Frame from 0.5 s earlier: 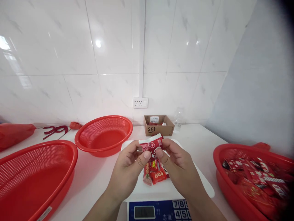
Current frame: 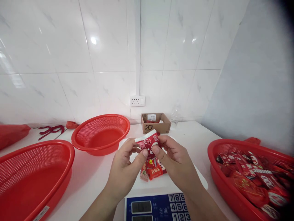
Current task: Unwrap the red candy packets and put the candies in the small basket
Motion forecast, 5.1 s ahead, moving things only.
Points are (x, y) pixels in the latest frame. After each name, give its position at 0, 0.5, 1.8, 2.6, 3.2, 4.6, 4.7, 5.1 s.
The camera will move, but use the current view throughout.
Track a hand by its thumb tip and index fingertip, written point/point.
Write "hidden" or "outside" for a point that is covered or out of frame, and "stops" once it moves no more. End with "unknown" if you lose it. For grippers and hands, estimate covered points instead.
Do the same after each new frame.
red and white candy packet: (148, 144) (151, 149) (150, 151) (144, 153) (150, 157) (153, 153) (152, 153) (150, 154)
left hand: (147, 147)/(150, 144) (154, 152)/(153, 151) (151, 150)/(154, 149) (145, 151)/(151, 163) (145, 153)/(153, 164) (152, 155)/(158, 160) (153, 156)/(154, 163) (157, 154)/(154, 161)
right hand: (152, 143)/(148, 144) (154, 142)/(156, 153) (149, 153)/(144, 161) (147, 158)/(139, 156) (147, 160)/(148, 179) (150, 152)/(148, 171) (148, 153)/(150, 171) (150, 149)/(154, 157)

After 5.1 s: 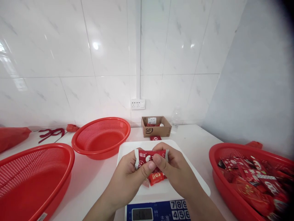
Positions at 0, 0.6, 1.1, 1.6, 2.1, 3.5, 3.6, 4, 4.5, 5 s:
red and white candy packet: (151, 158) (153, 157) (153, 157) (147, 152) (144, 161) (151, 158) (150, 157) (152, 161) (147, 162) (147, 158)
left hand: (158, 158)/(155, 165) (159, 163)/(157, 158) (156, 160)/(154, 163) (153, 155)/(150, 153) (146, 153)/(142, 161) (148, 152)/(156, 154) (147, 151)/(155, 153) (153, 157)/(155, 165) (145, 150)/(146, 160) (142, 147)/(145, 162)
right hand: (151, 153)/(155, 161) (153, 152)/(159, 161) (152, 151)/(162, 163) (145, 158)/(141, 159) (140, 167)/(148, 176) (151, 153)/(154, 166) (149, 153)/(153, 165) (156, 151)/(157, 167) (150, 156)/(153, 168) (149, 157)/(154, 170)

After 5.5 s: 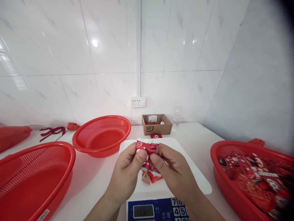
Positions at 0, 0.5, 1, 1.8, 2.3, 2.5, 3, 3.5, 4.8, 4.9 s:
red and white candy packet: (147, 153) (149, 153) (154, 150) (150, 152) (150, 153) (150, 157) (152, 166) (145, 154) (153, 153) (154, 153)
left hand: (145, 147)/(154, 150) (153, 151)/(154, 154) (156, 153)/(154, 147) (143, 144)/(147, 141) (152, 148)/(156, 147) (151, 148)/(156, 148) (154, 151)/(162, 157) (145, 143)/(146, 154) (146, 145)/(144, 154) (148, 147)/(145, 157)
right hand: (150, 153)/(154, 166) (154, 147)/(150, 155) (156, 148)/(160, 159) (150, 148)/(149, 149) (153, 147)/(155, 158) (155, 150)/(155, 160) (149, 155)/(159, 171) (146, 153)/(147, 162) (153, 146)/(153, 158) (153, 147)/(151, 157)

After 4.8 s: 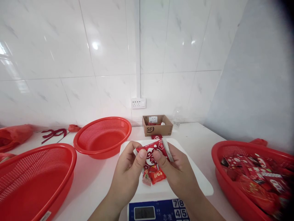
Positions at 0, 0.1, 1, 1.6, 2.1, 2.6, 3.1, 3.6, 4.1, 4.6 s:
red and white candy packet: (153, 153) (153, 154) (151, 158) (153, 158) (153, 161) (154, 158) (149, 151) (148, 154) (155, 159) (155, 155)
left hand: (145, 146)/(143, 155) (147, 148)/(145, 158) (145, 149)/(144, 169) (141, 149)/(141, 169) (144, 154)/(146, 173) (153, 155)/(152, 162) (150, 150)/(150, 150) (151, 154)/(146, 159) (157, 159)/(152, 163) (157, 158)/(156, 164)
right hand: (152, 147)/(152, 159) (153, 147)/(150, 158) (147, 154)/(143, 157) (151, 153)/(145, 159) (154, 152)/(154, 161) (154, 151)/(155, 161) (148, 153)/(150, 158) (148, 155)/(150, 160) (156, 150)/(164, 166) (154, 149)/(161, 164)

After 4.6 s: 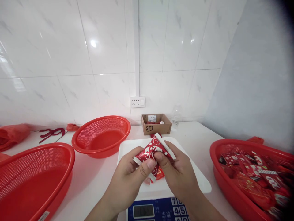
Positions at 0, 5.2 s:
left hand: (156, 157)/(155, 163) (132, 141)/(131, 129)

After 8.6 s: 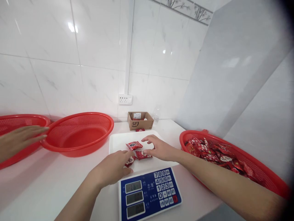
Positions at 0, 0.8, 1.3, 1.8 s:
left hand: (130, 168)/(135, 161) (124, 157)/(132, 159) (127, 156)/(136, 161) (130, 156)/(135, 152)
right hand: (143, 151)/(141, 142) (151, 154)/(147, 148) (150, 159)/(140, 156) (153, 150)/(151, 144)

